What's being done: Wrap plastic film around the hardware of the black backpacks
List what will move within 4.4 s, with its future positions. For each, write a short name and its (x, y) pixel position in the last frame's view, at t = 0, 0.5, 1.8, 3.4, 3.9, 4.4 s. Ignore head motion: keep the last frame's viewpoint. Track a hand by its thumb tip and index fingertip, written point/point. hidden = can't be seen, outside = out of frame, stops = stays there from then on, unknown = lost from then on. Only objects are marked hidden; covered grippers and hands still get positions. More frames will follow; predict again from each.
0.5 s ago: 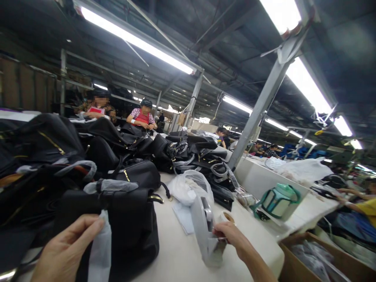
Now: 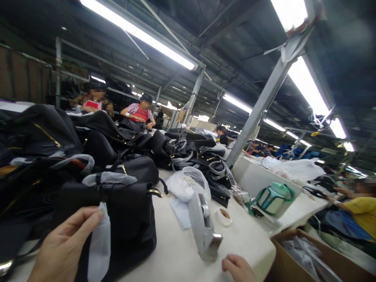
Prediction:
black backpack with gold hardware: hidden (105, 217) (101, 212) (98, 213) stops
translucent plastic film piece: hidden (97, 242) (90, 244) (89, 248) (84, 251) (80, 244)
right hand: (225, 259)/(232, 273) (96, 231)/(111, 243) (98, 222)/(104, 236) (85, 230)/(91, 234) (83, 230)/(91, 234) (84, 230)/(93, 239)

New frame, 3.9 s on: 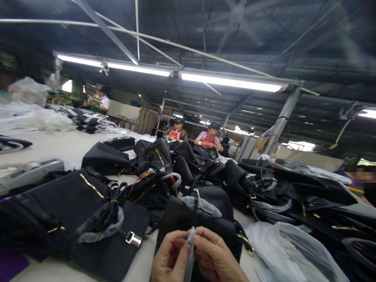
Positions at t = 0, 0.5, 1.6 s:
translucent plastic film piece: (190, 255) (188, 246) (185, 258)
right hand: (191, 235)/(190, 242) (193, 236)/(192, 248) (187, 236)/(189, 251)

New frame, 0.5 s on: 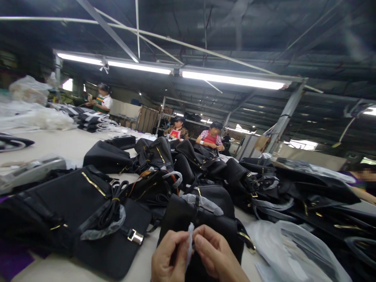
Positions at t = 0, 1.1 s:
translucent plastic film piece: (190, 244) (187, 256)
left hand: (191, 241)/(192, 241) (188, 239)/(182, 243)

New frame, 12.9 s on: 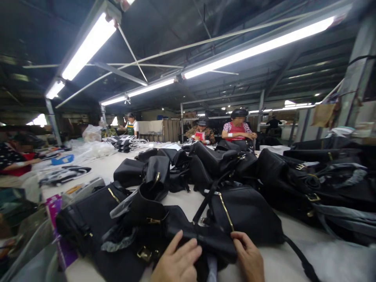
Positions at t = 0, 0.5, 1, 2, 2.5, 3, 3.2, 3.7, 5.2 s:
black backpack with gold buckle: (191, 243) (200, 247) (214, 254) (180, 252) (188, 272) outside outside outside outside
right hand: (235, 238)/(232, 237) (221, 234)/(221, 235) (246, 233)/(210, 232) (214, 234)/(211, 245) unknown

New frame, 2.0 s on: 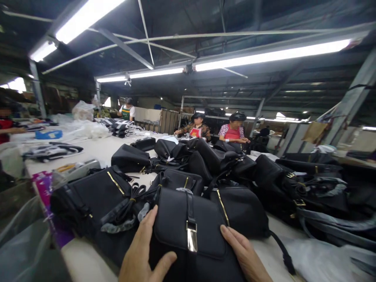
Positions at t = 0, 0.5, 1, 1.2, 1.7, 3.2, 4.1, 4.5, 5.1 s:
black backpack with gold buckle: (189, 239) (198, 257) outside outside outside outside outside stops
left hand: (165, 250)/(156, 211) (176, 279)/(180, 224) (176, 272)/(184, 245) outside/(207, 267) outside outside outside outside outside

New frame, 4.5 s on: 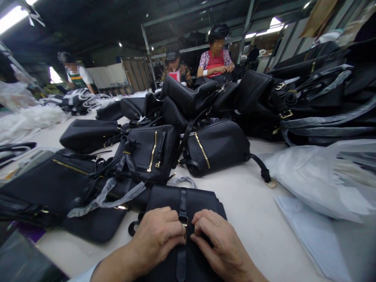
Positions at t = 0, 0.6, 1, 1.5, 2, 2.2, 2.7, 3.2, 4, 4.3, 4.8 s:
black backpack with gold buckle: (182, 237) (182, 237) (182, 238) (184, 240) (186, 242) (183, 243) (182, 249) (185, 251) (185, 262) stops
left hand: (185, 235)/(183, 241) (183, 234)/(183, 243) (181, 246)/(181, 225) (173, 218)/(176, 224) (199, 243)/(175, 224) (194, 241)/(175, 226) (182, 232)/(171, 227) (198, 233)/(169, 239) (188, 254)/(175, 243) stops
right hand: (198, 232)/(200, 242) (197, 232)/(199, 240) (197, 231)/(200, 242) (214, 204)/(222, 190) (211, 215)/(213, 195) (210, 215)/(213, 195) (209, 216)/(209, 194) (219, 217)/(219, 213) (222, 233)/(232, 241) stops

